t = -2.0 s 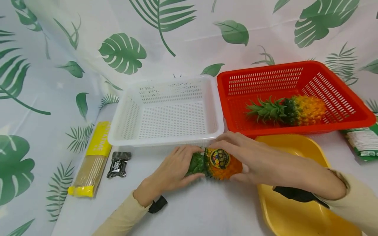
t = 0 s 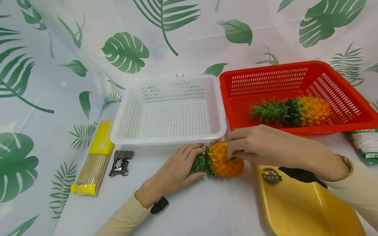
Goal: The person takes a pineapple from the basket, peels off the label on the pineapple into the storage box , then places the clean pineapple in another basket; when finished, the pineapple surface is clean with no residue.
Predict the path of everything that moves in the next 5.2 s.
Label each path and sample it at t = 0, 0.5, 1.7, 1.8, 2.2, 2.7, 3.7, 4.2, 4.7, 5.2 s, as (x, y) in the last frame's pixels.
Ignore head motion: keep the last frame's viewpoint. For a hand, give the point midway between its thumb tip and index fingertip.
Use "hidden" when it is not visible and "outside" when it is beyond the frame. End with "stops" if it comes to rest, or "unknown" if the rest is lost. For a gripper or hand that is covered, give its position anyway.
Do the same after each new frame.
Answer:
orange pineapple with green crown: (218, 161) (217, 160) (218, 160) (218, 160) (218, 160) (218, 160) (220, 166) (219, 167) (219, 167) (225, 172)
round black and gold label sticker: (232, 158) (279, 163) (296, 175) stops
right hand: (239, 161) (282, 163) (295, 169) (295, 168) (293, 166) (296, 179) (234, 166) (229, 166) (228, 165) (234, 171)

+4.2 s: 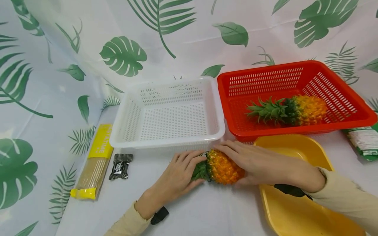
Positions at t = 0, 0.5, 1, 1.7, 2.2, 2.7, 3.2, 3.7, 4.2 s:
orange pineapple with green crown: (218, 167) (218, 167) (224, 172) (277, 136) (296, 94) (302, 77) (294, 75) (290, 78) (285, 81)
left hand: (212, 169) (212, 168) (216, 176) (193, 150) (243, 156) (249, 130) (248, 121) stops
right hand: (228, 166) (227, 166) (233, 171) (292, 138) (311, 94) (318, 78) (310, 76) (305, 79) (299, 80)

